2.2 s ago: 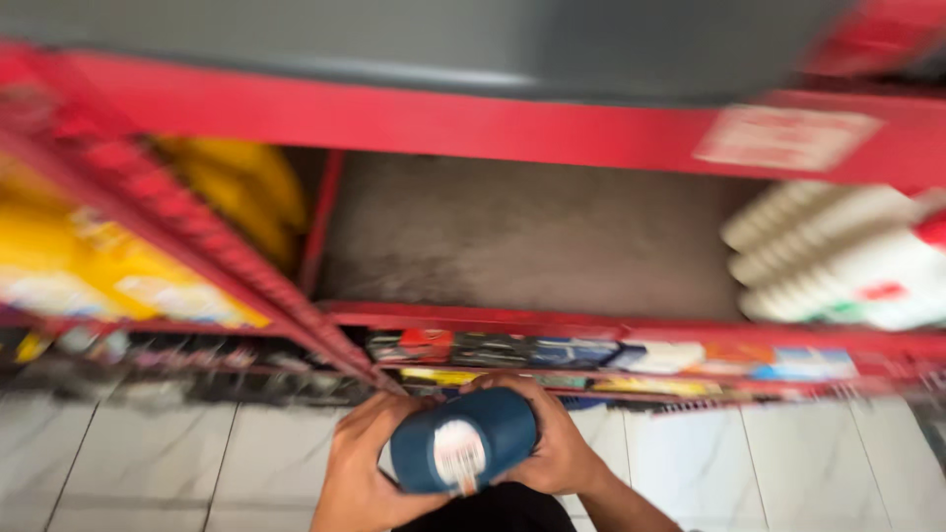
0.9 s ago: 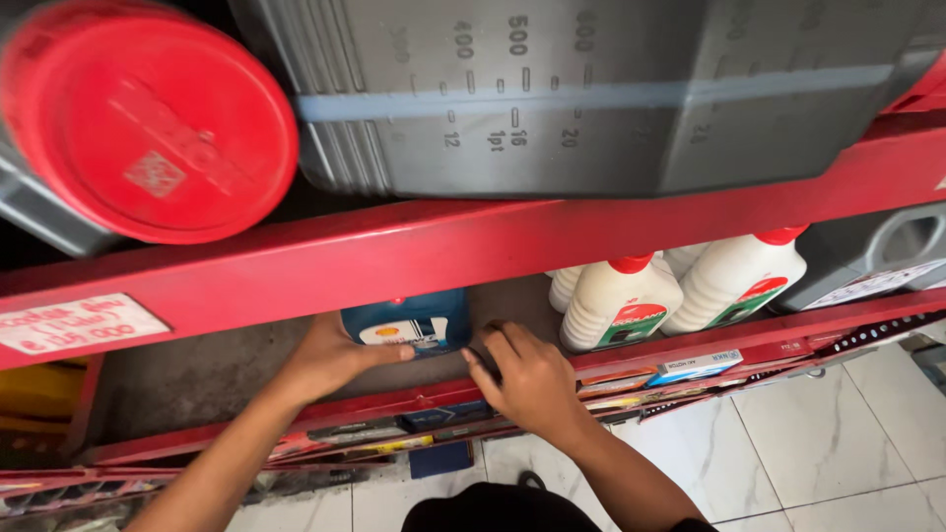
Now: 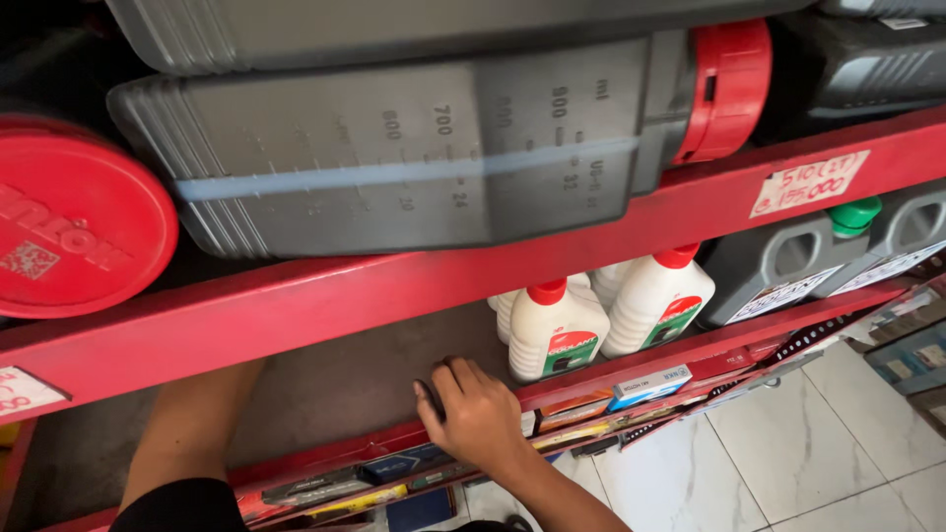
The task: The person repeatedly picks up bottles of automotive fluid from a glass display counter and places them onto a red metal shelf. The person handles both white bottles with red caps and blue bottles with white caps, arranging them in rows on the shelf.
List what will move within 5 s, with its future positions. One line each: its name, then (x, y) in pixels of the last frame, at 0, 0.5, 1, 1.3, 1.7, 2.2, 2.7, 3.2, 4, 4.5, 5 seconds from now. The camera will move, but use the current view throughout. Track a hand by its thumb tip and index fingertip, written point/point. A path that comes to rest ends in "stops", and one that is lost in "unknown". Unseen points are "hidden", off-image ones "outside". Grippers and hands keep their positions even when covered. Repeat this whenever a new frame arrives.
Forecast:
left hand: (348, 209)/(309, 179) (346, 186)/(294, 157) (336, 181)/(272, 157) (324, 172)/(253, 151) (302, 191)/(221, 171) outside/(366, 524) outside outside unknown
right hand: (419, 387)/(439, 383) (433, 375)/(451, 367) (426, 375)/(444, 373) (406, 389)/(427, 387) (397, 402)/(420, 396) (413, 458)/(425, 426) (407, 527)/(400, 506) outside outside outside outside

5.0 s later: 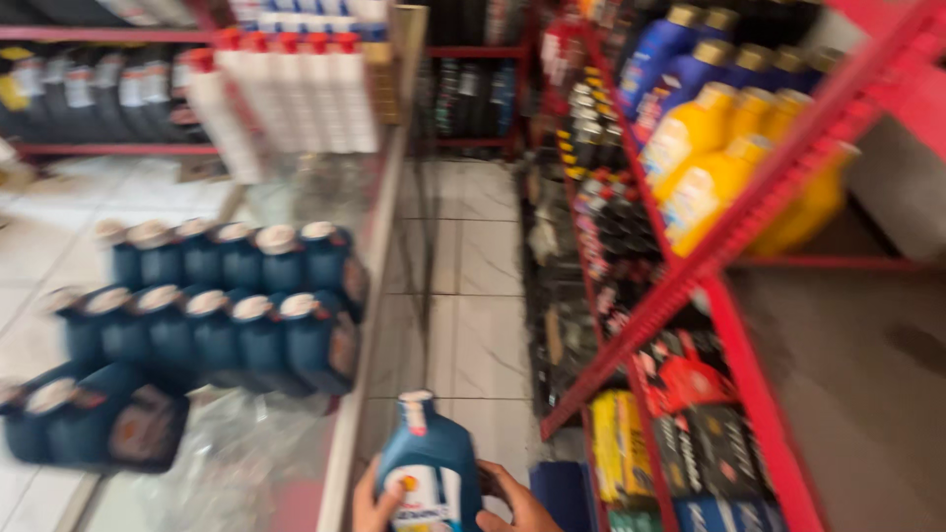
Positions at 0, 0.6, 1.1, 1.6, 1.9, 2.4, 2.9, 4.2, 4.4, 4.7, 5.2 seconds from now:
blue oil bottle with white cap: (427, 473) (722, 515) outside outside outside outside outside outside outside stops
left hand: (403, 472)/(393, 440) (691, 531)/(706, 474) outside outside outside outside outside outside outside outside outside/(494, 517)
right hand: (479, 517)/(472, 465) outside/(690, 531) outside outside outside outside outside outside outside outside outside

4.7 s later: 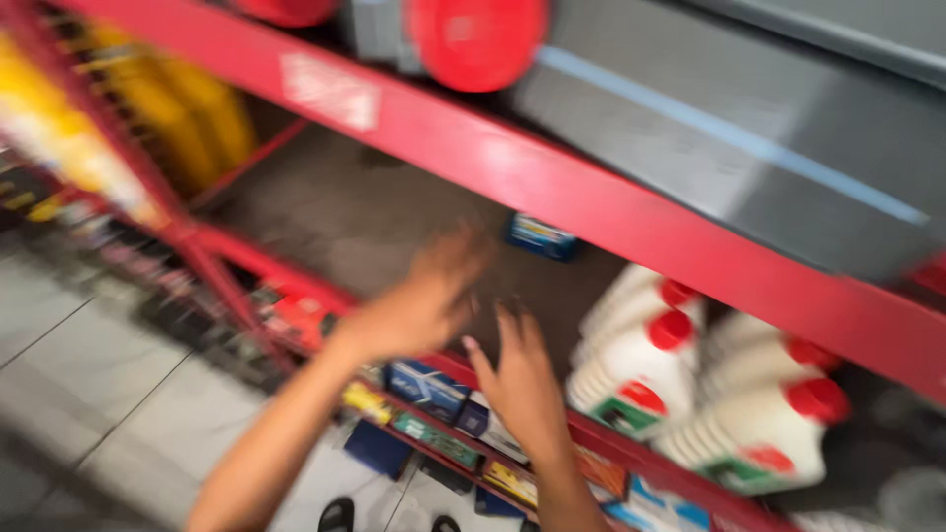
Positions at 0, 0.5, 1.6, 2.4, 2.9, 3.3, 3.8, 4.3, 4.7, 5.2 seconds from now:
blue oil bottle with white cap: hidden hidden outside outside outside outside (445, 421) (562, 295) (571, 270) (592, 249)
left hand: (469, 303)/(486, 243) outside unknown
right hand: (472, 339)/(502, 299) outside/(342, 523) outside outside outside outside/(280, 492) (469, 437)/(485, 417) (548, 323)/(612, 286) (550, 314)/(626, 289) (548, 297)/(637, 268)

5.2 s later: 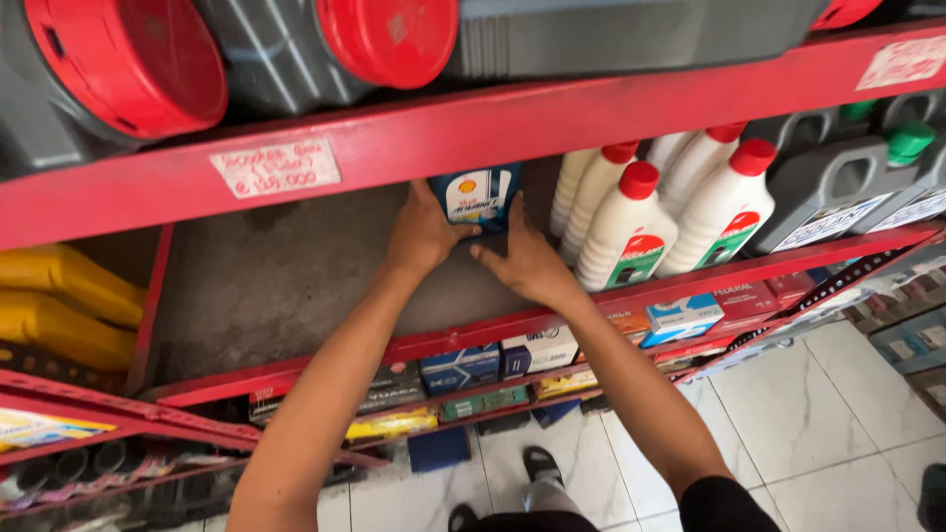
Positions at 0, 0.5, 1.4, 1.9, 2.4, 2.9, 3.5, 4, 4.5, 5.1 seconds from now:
blue oil bottle with white cap: (477, 197) (477, 183) (444, 213) stops
blue oil bottle with white cap: outside outside outside outside outside outside outside outside (432, 478) (473, 279)
left hand: (476, 232)/(425, 164) (471, 228)/(421, 158) (281, 448)/(204, 441) outside outside outside outside outside outside/(364, 491) (450, 312)/(416, 251)
right hand: (473, 253)/(524, 192) (475, 239)/(522, 181) (435, 303)/(443, 250) outside outside outside outside outside (420, 461)/(400, 421) (486, 302)/(505, 241)

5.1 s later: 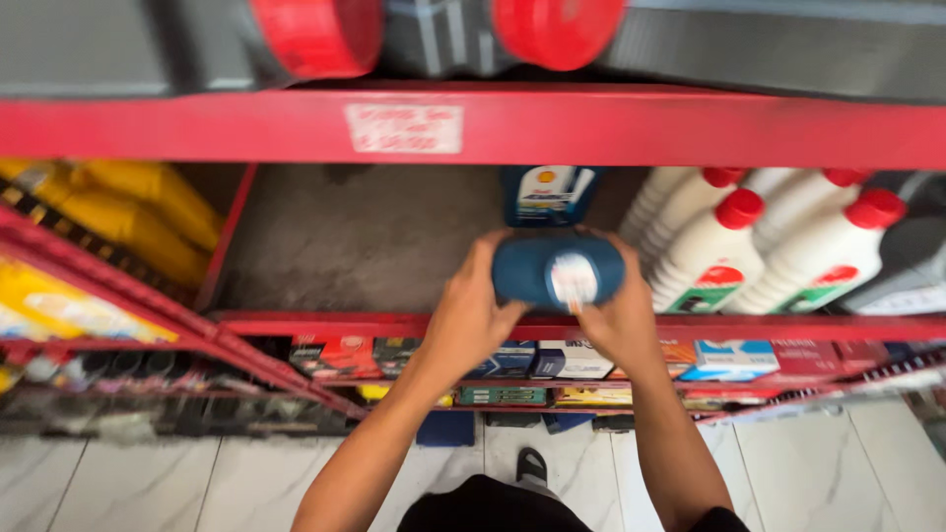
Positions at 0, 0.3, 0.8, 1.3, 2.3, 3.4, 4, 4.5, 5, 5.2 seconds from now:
blue oil bottle with white cap: (557, 270) (569, 230) (577, 192) (583, 188) (426, 249) stops
blue oil bottle with white cap: outside outside outside outside outside outside outside outside (378, 521) (435, 430)
left hand: (529, 300)/(505, 231) (558, 272)/(507, 213) (543, 246)/(494, 193) (542, 232)/(498, 198) (349, 473)/(317, 459) outside outside outside outside (399, 523)/(395, 478)
right hand: (565, 296)/(597, 235) (565, 270)/(607, 215) (578, 231)/(622, 188) (560, 244)/(629, 183) (422, 449)/(412, 428) outside outside outside outside/(342, 476) (456, 438)/(459, 402)

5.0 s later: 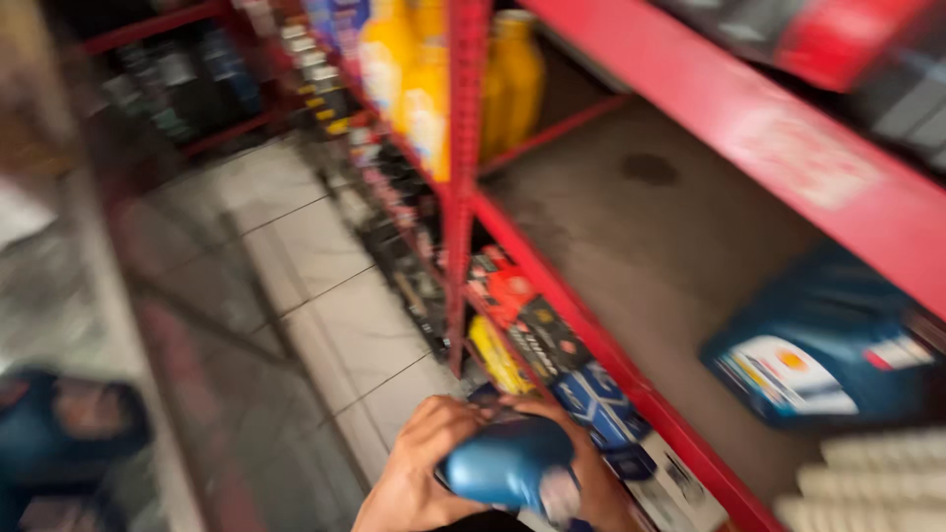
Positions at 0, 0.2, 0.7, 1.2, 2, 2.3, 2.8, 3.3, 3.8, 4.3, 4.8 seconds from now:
blue oil bottle with white cap: (510, 463) (609, 448) (756, 401) (773, 399) (734, 377) (734, 377) (734, 377) hidden hidden hidden hidden
blue oil bottle with white cap: outside outside outside outside outside outside outside outside outside outside (330, 456)
left hand: (493, 499)/(484, 425) (556, 483)/(593, 454) (750, 415)/(753, 327) (746, 378)/(750, 323) (711, 330)/(719, 287) (574, 381)/(573, 339) (377, 455)/(380, 437) outside outside outside (318, 489)/(306, 439)
right hand: (505, 480)/(517, 410) (630, 471)/(662, 450) (752, 420)/(838, 412) (804, 425)/(876, 403) (775, 465)/(860, 457) (620, 484)/(639, 455) (493, 447)/(484, 430) (395, 454)/(382, 440) (287, 506)/(274, 489) outside/(228, 519) (347, 468)/(350, 425)

